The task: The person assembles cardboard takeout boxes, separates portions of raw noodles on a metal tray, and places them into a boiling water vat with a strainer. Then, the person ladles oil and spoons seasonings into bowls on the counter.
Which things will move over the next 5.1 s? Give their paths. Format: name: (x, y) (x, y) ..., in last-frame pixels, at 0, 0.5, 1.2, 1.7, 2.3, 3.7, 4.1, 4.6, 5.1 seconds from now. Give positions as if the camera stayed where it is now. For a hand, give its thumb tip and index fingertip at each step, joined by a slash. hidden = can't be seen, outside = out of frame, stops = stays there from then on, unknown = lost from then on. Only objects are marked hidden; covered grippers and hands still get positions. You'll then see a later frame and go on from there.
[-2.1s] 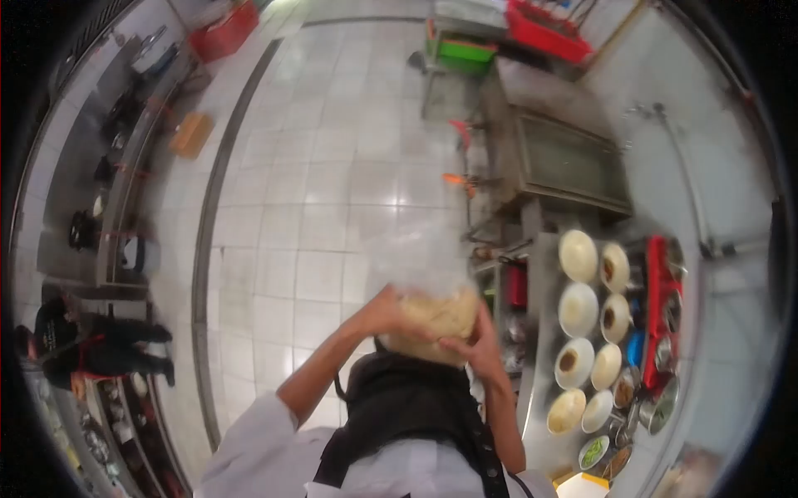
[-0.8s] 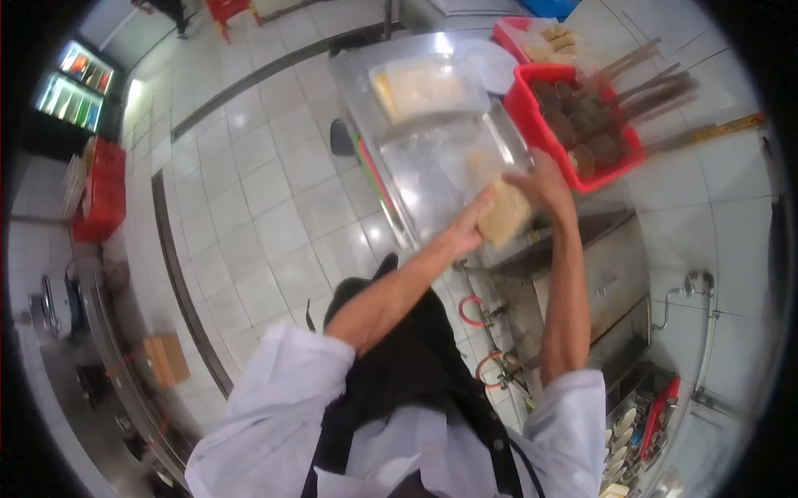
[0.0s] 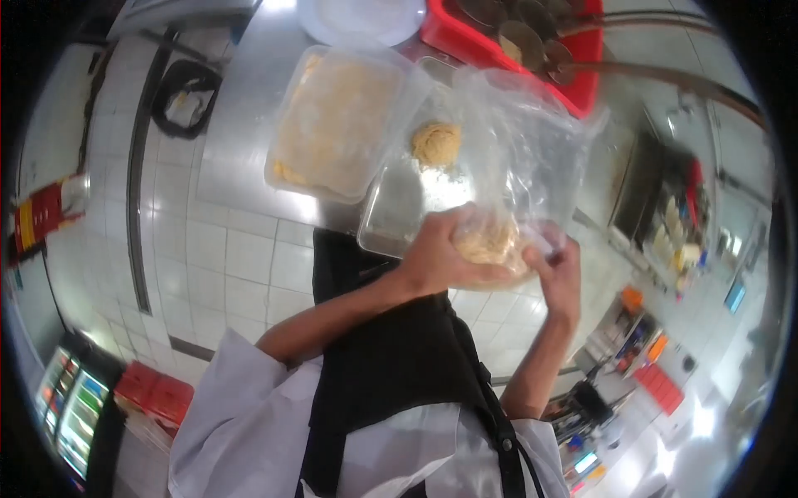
clear plastic bag of noodles: (499, 218) (479, 230) (492, 222) (484, 225) (480, 221) (467, 214) (471, 210) (469, 214) (459, 217)
left hand: (505, 272)/(496, 227) (478, 231)/(468, 221) (490, 221)/(491, 222) (485, 241)/(480, 228) (491, 239)/(490, 225) (472, 242)/(467, 216) (461, 237)/(472, 209) (451, 232)/(467, 203) (448, 241)/(473, 209)
right hand: (521, 251)/(528, 226) (483, 252)/(491, 228) (516, 239)/(520, 224) (516, 234)/(516, 225) (502, 239)/(506, 218) (496, 225)/(481, 207) (509, 214)/(509, 201) (527, 236)/(531, 225) (514, 241)/(515, 233)

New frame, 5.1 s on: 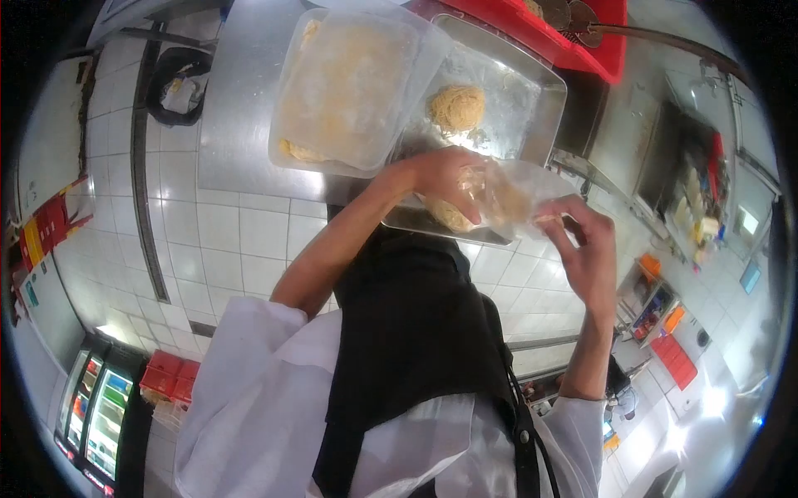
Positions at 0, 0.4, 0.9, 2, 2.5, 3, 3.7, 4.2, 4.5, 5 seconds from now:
clear plastic bag of noodles: (486, 197) (493, 201) (513, 198) (522, 53) hidden outside outside stops
portion of raw yellow noodles: (458, 108) (458, 108) (458, 108) (448, 106) (477, 129) (452, 120) (491, 129) (465, 157) (458, 164) (470, 167)
left hand: (472, 219)/(497, 181) (509, 214)/(499, 187) (509, 216)/(503, 194) unknown
right hand: (546, 222)/(548, 213) (545, 199)/(545, 190) (576, 217)/(578, 203) (450, 130)/(447, 103) (489, 147)/(511, 127) (460, 152)/(463, 128) (549, 198)/(566, 172) (524, 204)/(536, 169) (485, 179)/(493, 153) (521, 200)/(541, 180)

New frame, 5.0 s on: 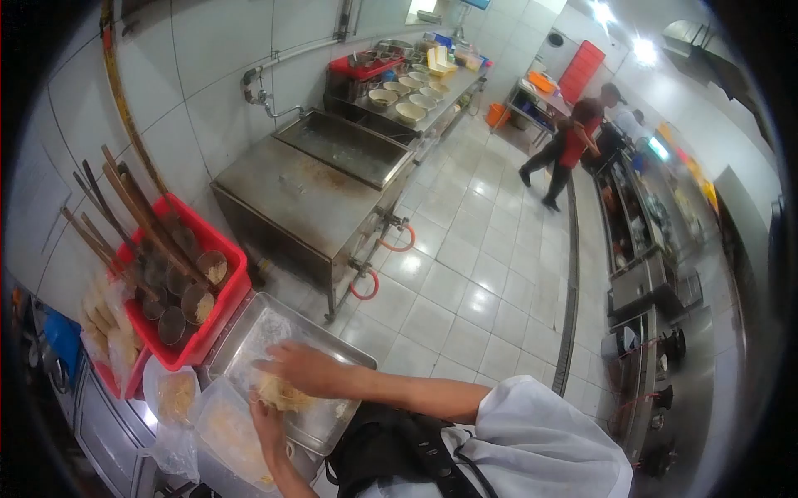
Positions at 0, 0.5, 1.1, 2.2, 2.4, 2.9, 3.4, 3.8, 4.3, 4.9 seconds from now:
portion of raw yellow noodles: (282, 391) (297, 396) (302, 377) (310, 390) (311, 386) (332, 404) (330, 402) (325, 411) (288, 398) (179, 332)
left hand: (283, 403)/(263, 384) (308, 395)/(293, 382) (310, 403)/(294, 385) (333, 407)/(325, 396) (275, 393)/(261, 380) (319, 409)/(313, 411) (332, 411)/(321, 399) (315, 421)/(304, 409) (264, 398)/(256, 397) (179, 339)/(172, 340)
right hand: (286, 380)/(270, 368) (270, 376)/(251, 362) (281, 364)/(262, 346) (269, 368)/(256, 360) (279, 368)/(271, 364) (334, 392)/(317, 366) (339, 403)/(315, 384) (336, 406)/(315, 394) (279, 407)/(267, 394) (206, 342)/(197, 328)

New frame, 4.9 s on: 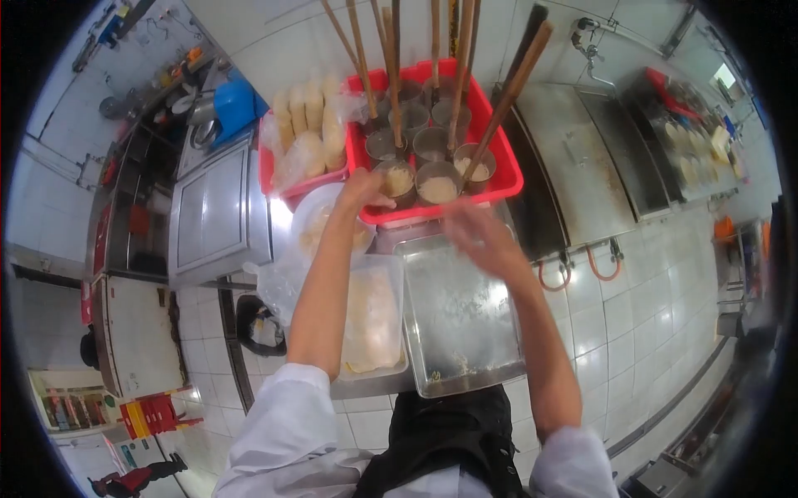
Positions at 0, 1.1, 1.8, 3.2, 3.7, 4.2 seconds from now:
pair of wooden-handled noodle strainers: (418, 183) (704, 220) (674, 171) (677, 216) stops
thin metal stirring utensil: hidden hidden (691, 206) (655, 194) stops
right hand: (451, 231)/(450, 208) (657, 375)/(654, 372) (694, 214)/(692, 211) (655, 185)/(653, 181) (661, 188)/(657, 186) (663, 191)/(659, 188)

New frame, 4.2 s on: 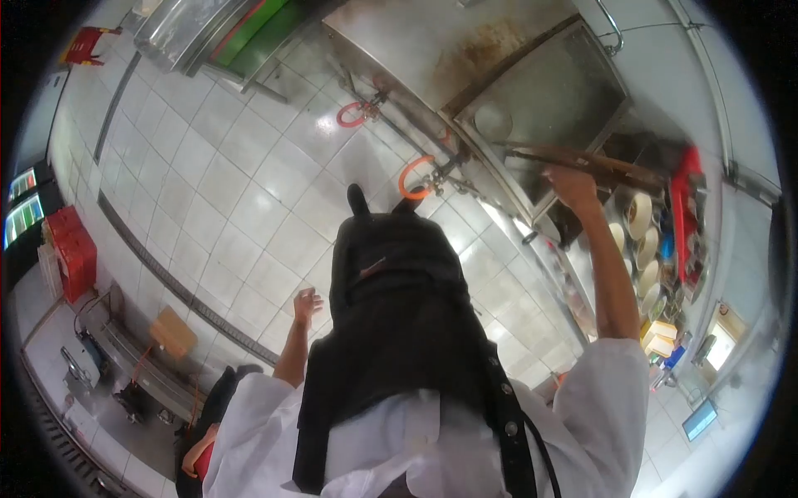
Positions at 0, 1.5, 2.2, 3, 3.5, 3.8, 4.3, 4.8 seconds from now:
thin metal stirring utensil: (539, 173) (546, 170) (524, 125) (519, 138) (521, 147) (518, 147) hidden hidden
left hand: (312, 287)/(314, 287) (321, 293)/(322, 292) (320, 308)/(322, 308) (327, 308)/(329, 308) (324, 301)/(325, 302) (323, 297)/(326, 297) (326, 296)/(334, 295) (322, 285)/(323, 281)
right hand: (551, 181)/(552, 177) (563, 175)/(561, 174) (535, 122)/(531, 118) (532, 135)/(533, 137) (536, 141)/(537, 141) (525, 147)/(527, 150) (540, 142)/(545, 139) (538, 139)/(535, 134)

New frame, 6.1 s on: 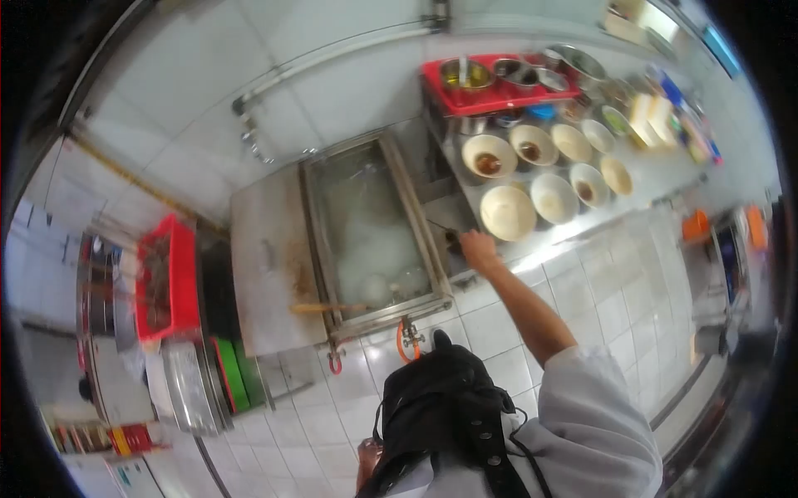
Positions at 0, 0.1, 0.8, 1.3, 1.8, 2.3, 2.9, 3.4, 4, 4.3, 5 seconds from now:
steel oil pot with ladle: (465, 77) (465, 77) (465, 77) (467, 72) (493, 46) (589, 114) (670, 156) (688, 165) (698, 151) (701, 164) (703, 200)
left hand: (373, 437)/(377, 438) (365, 422)/(366, 426) (477, 92)/(469, 101) (457, 81)/(450, 82) (475, 46)/(471, 58) (582, 128)/(576, 133) (666, 157)/(661, 162) (683, 163)/(680, 169) (699, 160)/(701, 166) (705, 176)/(706, 183) (705, 214)/(706, 219)
right hand: (468, 247)/(466, 245) (469, 250)/(467, 240) (553, 443)/(551, 442) (611, 366)/(610, 365) (657, 167)/(652, 160) (617, 102)/(600, 98) (699, 151)/(694, 153) (725, 122)/(723, 122) unknown

